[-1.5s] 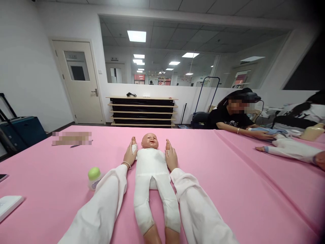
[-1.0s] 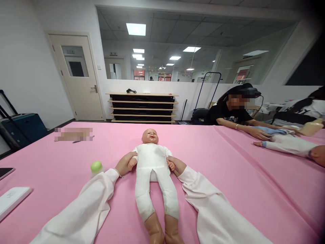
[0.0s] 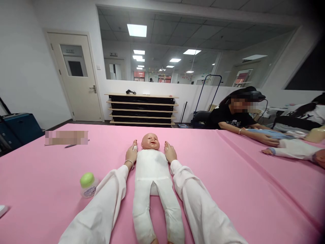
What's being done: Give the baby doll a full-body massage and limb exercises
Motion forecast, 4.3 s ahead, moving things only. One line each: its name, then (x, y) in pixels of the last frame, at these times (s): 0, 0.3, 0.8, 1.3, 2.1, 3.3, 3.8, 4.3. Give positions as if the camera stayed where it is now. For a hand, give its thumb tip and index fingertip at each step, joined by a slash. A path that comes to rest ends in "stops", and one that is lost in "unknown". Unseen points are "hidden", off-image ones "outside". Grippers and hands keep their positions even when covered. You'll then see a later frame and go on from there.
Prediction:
left hand: (137, 145)/(136, 141) (137, 146)/(136, 141) (132, 168)/(135, 162) (134, 163)/(131, 152) (137, 148)/(137, 142) (132, 179)/(137, 173) (123, 150)/(124, 147) unknown

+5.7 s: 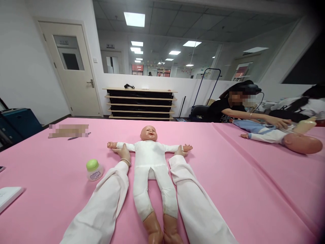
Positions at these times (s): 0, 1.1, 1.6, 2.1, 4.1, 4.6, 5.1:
left hand: (125, 143)/(112, 141) (138, 147)/(142, 137) (123, 143)/(111, 141) (136, 145)/(137, 134) (138, 146)/(145, 139) (126, 143)/(114, 141) (135, 143)/(131, 134)

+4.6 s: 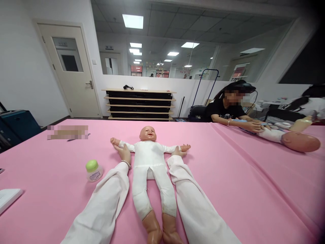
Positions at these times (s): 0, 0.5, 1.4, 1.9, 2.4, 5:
left hand: (125, 144)/(113, 142) (134, 144)/(130, 134) (134, 143)/(126, 134) (124, 144)/(111, 142) (136, 147)/(138, 136) (124, 141)/(112, 139)

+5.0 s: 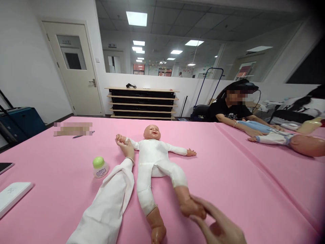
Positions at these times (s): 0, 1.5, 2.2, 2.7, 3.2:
left hand: (129, 140)/(117, 137) (124, 142)/(113, 141) (147, 145)/(148, 136) (133, 140)/(120, 135) (130, 142)/(117, 138)

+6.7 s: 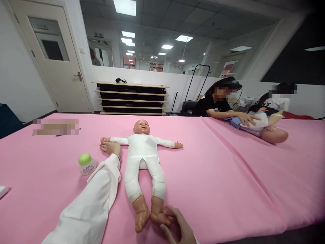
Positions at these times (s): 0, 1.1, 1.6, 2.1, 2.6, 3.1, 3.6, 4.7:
left hand: (113, 142)/(102, 141) (142, 224)/(147, 224) (139, 214)/(141, 215) (136, 201)/(141, 200) (127, 159)/(131, 155) (136, 206)/(136, 202) (130, 192)/(133, 182) (138, 215)/(137, 207)

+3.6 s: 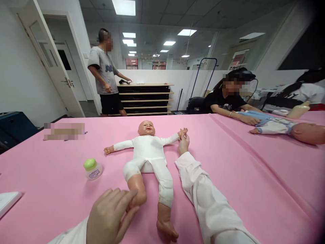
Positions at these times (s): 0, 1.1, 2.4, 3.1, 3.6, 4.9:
left hand: (135, 203)/(138, 192) (145, 229)/(144, 218) (130, 176)/(131, 166) (134, 211)/(138, 200) (129, 155)/(129, 150) (132, 197)/(133, 185)
right hand: (183, 133)/(183, 129) (186, 137)/(184, 134) (172, 131)/(173, 127) (184, 134)/(182, 134) (156, 137)/(154, 131) (181, 134)/(184, 132)

